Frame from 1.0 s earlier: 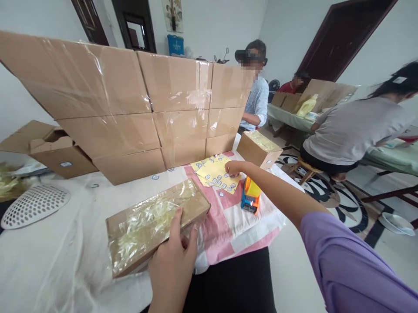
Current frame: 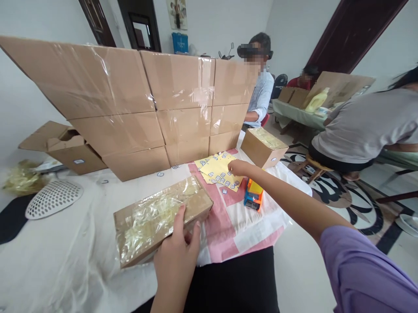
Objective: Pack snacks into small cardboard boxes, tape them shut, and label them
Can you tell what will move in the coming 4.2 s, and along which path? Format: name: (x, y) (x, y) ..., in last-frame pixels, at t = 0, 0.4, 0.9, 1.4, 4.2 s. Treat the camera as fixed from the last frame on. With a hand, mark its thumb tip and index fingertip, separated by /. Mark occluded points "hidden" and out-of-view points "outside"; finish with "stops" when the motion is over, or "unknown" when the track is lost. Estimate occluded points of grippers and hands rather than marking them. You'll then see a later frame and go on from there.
small white and blue label sticker: hidden (222, 174) (208, 209) (202, 217) hidden
left hand: (193, 223)/(182, 207) (192, 224)/(181, 207) (171, 237)/(164, 219) (172, 237)/(162, 220) unknown

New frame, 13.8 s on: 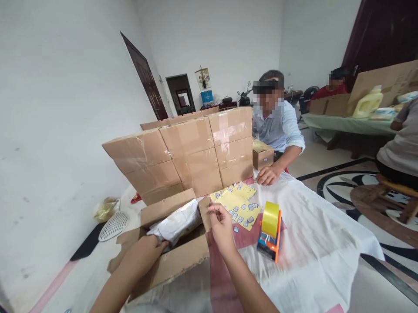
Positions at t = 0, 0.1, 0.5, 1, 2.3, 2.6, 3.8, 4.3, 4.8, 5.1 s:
small taped cardboard box: (168, 242) (173, 244) (184, 235) (189, 230) (192, 231) (188, 235) stops
orange and blue tape dispenser with yellow roll: (270, 230) (270, 230) (270, 230) (270, 230) (270, 230) (267, 235) (272, 232) (280, 237) (337, 278) (286, 237)
strip of clear tape: hidden hidden hidden hidden hidden hidden (272, 266) (271, 283) (202, 278) (178, 261)
right hand: (212, 211)/(208, 211) (216, 211)/(212, 211) (227, 209)/(222, 208) (223, 212)/(213, 211) (277, 204)/(282, 208) (262, 218)/(258, 215) (285, 219)/(275, 218) (300, 221)/(286, 219) (378, 259)/(334, 273) (287, 215)/(279, 216)

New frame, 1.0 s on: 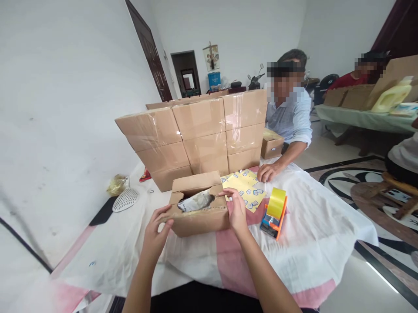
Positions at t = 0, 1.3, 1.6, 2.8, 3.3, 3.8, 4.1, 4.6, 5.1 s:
orange and blue tape dispenser with yellow roll: (274, 213) (274, 213) (273, 217) (276, 214) (283, 219) (334, 253) (288, 218) (284, 215) (284, 215)
strip of clear tape: hidden hidden hidden (275, 242) (272, 256) (213, 246) (192, 231) (215, 251) (214, 262)
left hand: (173, 218)/(172, 214) (202, 209)/(204, 202) (211, 217)/(216, 209) (280, 237)/(276, 243) (274, 250)/(271, 259) (213, 237)/(211, 235) (191, 221)/(189, 219) (211, 248)/(214, 242) (211, 256)/(211, 237)
right hand: (233, 193)/(223, 192) (286, 190)/(289, 194) (270, 201)/(265, 199) (292, 204)/(282, 203) (308, 206)/(293, 204) (383, 241)/(337, 251) (295, 200)/(285, 202) (246, 246)/(243, 230) (222, 269)/(226, 284)

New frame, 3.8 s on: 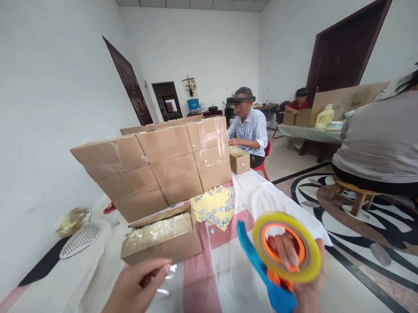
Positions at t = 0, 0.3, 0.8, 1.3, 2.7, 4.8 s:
small taped cardboard box: (162, 237) (162, 237) (162, 237) (162, 237) (170, 234) (251, 169)
orange and blue tape dispenser with yellow roll: (281, 258) (250, 230) (250, 226) stops
strip of clear tape: (168, 276) (146, 262) (169, 282) (164, 296) (167, 217) hidden
left hand: (168, 265)/(169, 264) (143, 251)/(147, 249) (164, 279)/(171, 271) (163, 289)/(170, 266) (163, 252)/(164, 232) unknown
right hand: (308, 237)/(280, 255) (251, 211)/(246, 213) (195, 268)/(195, 250) (167, 302)/outside (172, 210)/(180, 190) (266, 242)/(264, 228)

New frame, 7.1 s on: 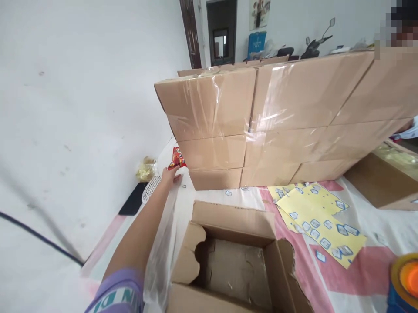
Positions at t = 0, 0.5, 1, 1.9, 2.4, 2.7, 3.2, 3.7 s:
small taped cardboard box: (232, 265) (232, 265) (222, 272) (223, 229) (216, 234) (233, 237) (233, 233) (240, 246)
red snack packet: (178, 159) hidden hidden (228, 239) (220, 302) (248, 289) hidden hidden

